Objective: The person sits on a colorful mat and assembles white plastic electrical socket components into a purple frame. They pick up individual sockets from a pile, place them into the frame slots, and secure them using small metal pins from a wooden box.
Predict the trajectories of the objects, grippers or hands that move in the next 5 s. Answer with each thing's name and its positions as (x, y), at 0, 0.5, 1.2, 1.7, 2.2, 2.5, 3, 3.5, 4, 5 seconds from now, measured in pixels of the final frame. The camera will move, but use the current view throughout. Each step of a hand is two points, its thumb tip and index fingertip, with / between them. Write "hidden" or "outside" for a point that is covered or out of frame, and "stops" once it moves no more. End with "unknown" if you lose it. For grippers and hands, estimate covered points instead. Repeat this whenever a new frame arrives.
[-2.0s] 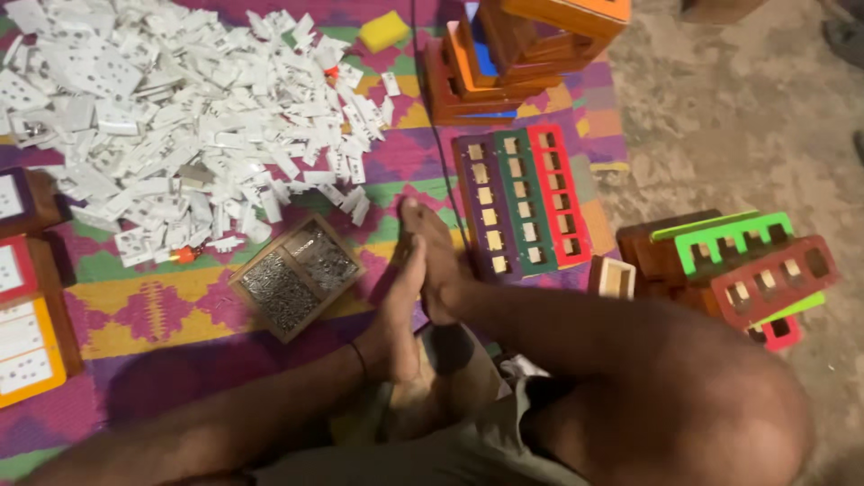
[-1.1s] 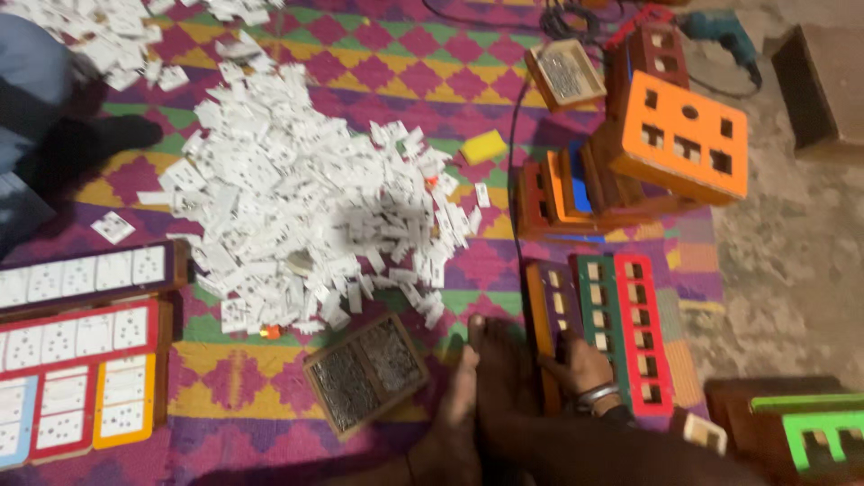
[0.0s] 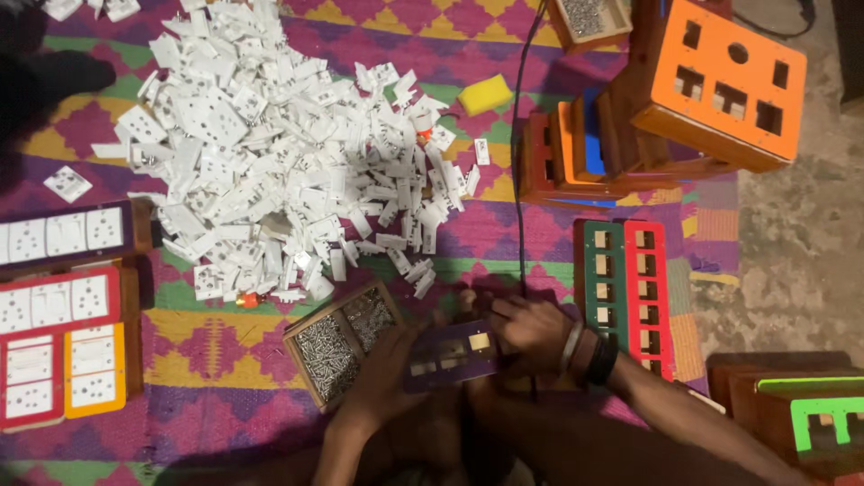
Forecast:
purple six-slot frame plate: (475, 347) (500, 249) (436, 308) (262, 283) (339, 263) (373, 269) (384, 273) (265, 246) (254, 240) (278, 242)
long open wooden box base: (475, 359) (493, 322) (488, 241) (481, 236) (295, 165) outside (16, 376) stops
white five-pin socket: hidden hidden hidden hidden hidden hidden hidden hidden (327, 267) (247, 310)
left hand: (432, 394)/(422, 320) (454, 359)/(423, 287) (337, 309)/(376, 285) (157, 354)/(198, 306) (276, 282)/(302, 255) (282, 276)/(322, 264) (290, 263)/(325, 246) (188, 289)/(230, 256) (170, 291)/(217, 254) (232, 281)/(244, 243)
right hand: (502, 362)/(486, 321) (555, 306)/(564, 238) (468, 328)/(439, 274) (507, 251)/(487, 207) (400, 265)/(349, 200) (75, 418)/(12, 350) (131, 373)/(98, 342) (398, 269)/(404, 259) (315, 271)/(323, 242) (350, 348)/(353, 332)

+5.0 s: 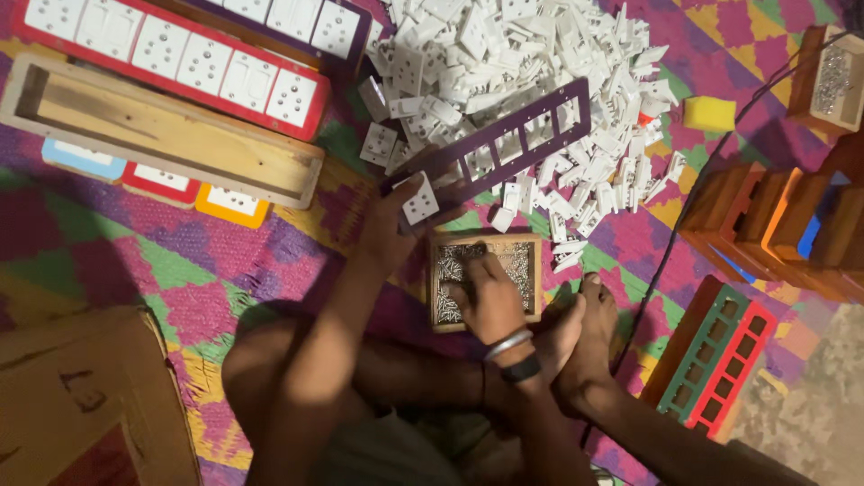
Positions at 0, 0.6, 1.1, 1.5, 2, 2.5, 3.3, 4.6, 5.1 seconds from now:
purple six-slot frame plate: (491, 150) (507, 172) (504, 173) (511, 171) (489, 157) (505, 169) (516, 181) (593, 190) (545, 135)
white five-pin socket: (417, 198) (433, 210) (439, 212) (441, 214) (426, 203) (436, 208) (443, 218) (505, 228) (471, 198)
left hand: (429, 164)/(445, 129) (438, 161)/(466, 139) (449, 167)/(473, 141) (446, 169)/(475, 147) (427, 156)/(446, 131) (425, 157)/(463, 141) (461, 187)/(482, 164) (494, 253)/(523, 231) (460, 191)/(469, 173)
right hand: (454, 278)/(464, 265) (459, 252)/(460, 250) (451, 239)/(450, 233) (449, 232)/(458, 237) (452, 276)/(459, 264) (468, 259)/(471, 249) (458, 217)/(456, 213) (570, 209)/(558, 221) (553, 235)/(548, 236)

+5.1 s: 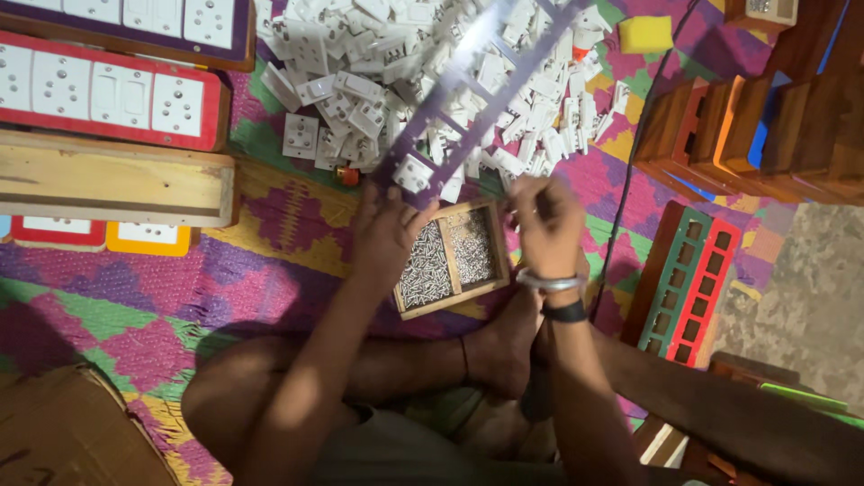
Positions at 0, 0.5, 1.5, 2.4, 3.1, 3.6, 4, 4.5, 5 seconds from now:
purple six-slot frame plate: (475, 92) (470, 103) (460, 115) (483, 116) (492, 108) stops
white five-pin socket: (413, 174) (416, 178) (420, 179) (434, 187) stops
left hand: (399, 170)/(406, 148) (406, 170)/(406, 143) (414, 177)/(416, 150) (429, 184)/(430, 160) (422, 187)/(419, 162) stops
right hand: (507, 195)/(504, 196) (468, 265)/(466, 257) (483, 235)/(474, 234) (455, 201)/(451, 195) stops

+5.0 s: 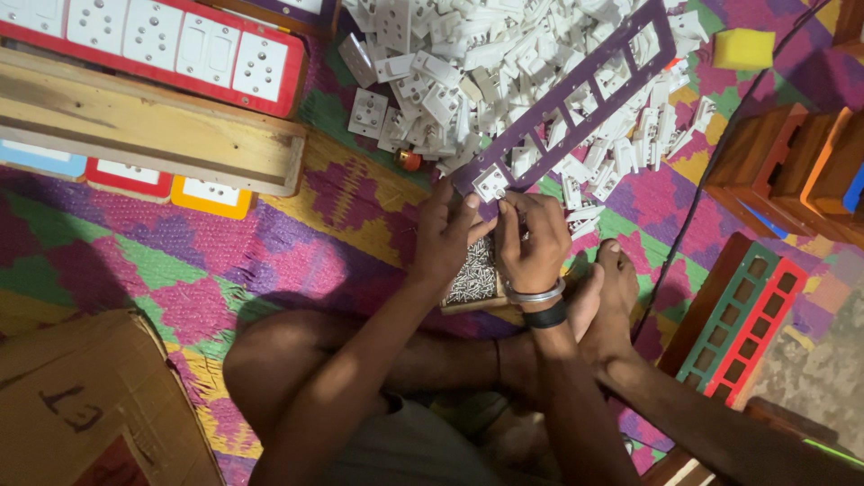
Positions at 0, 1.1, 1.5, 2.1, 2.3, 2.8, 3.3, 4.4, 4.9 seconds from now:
purple six-slot frame plate: (564, 105) (560, 110) (558, 111) (555, 110) (556, 111) (567, 120) (561, 120) (567, 134) (561, 126)
right hand: (507, 203)/(512, 194) (512, 204)/(512, 196) (509, 201)/(509, 193) (506, 198)/(511, 192) (502, 199)/(508, 197) (494, 204)/(516, 199) (503, 225)/(517, 210) (521, 212)/(519, 209) (510, 211)/(518, 206)

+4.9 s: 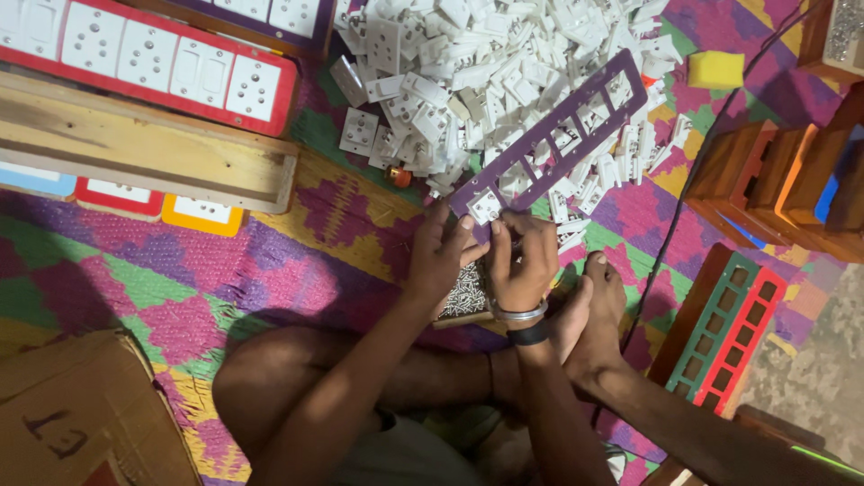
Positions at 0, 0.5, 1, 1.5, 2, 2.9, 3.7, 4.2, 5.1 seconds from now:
purple six-slot frame plate: (547, 143) (551, 133) (548, 144) (551, 147) (554, 159) (554, 156) (538, 147) (549, 151) (541, 139)
right hand: (499, 225)/(507, 220) (468, 259)/(494, 222) (514, 255)/(516, 244) (508, 275)/(508, 266) (517, 243)/(516, 228) (510, 229)/(508, 225) (489, 256)/(503, 225) (500, 232)/(510, 217) (469, 264)/(502, 223)

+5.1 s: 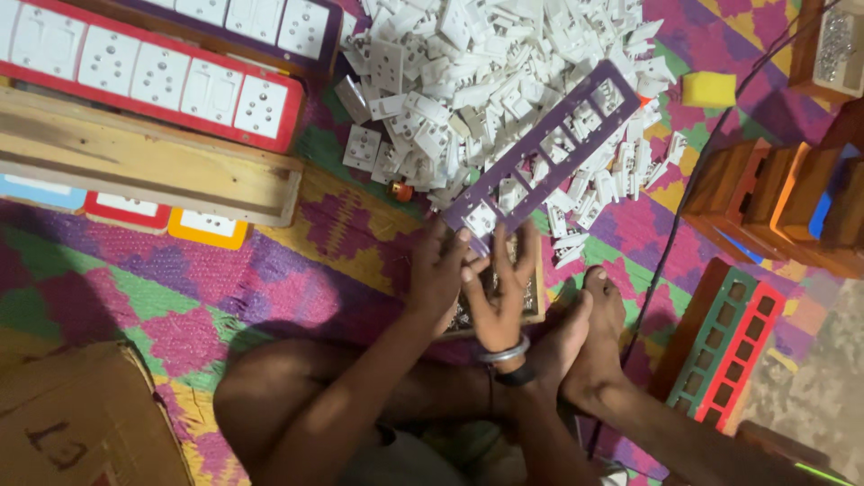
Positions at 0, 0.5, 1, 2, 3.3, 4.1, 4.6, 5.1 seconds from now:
purple six-slot frame plate: (540, 155) (546, 156) (525, 155) (547, 187) (557, 195) stops
white five-pin socket: (481, 219) (485, 217) (475, 212) (492, 230) (498, 239) stops
left hand: (468, 225)/(468, 202) (470, 219)/(472, 198) (467, 215)/(468, 190) (486, 223)/(491, 198) (492, 238)/(500, 209) (494, 240)/(499, 212) stops
right hand: (469, 278)/(501, 238) (484, 276)/(510, 233) (511, 269)/(512, 256) (526, 257)/(525, 250) (508, 231)/(509, 226) (513, 218)/(514, 220) (508, 230)/(513, 227) (507, 232)/(513, 231)

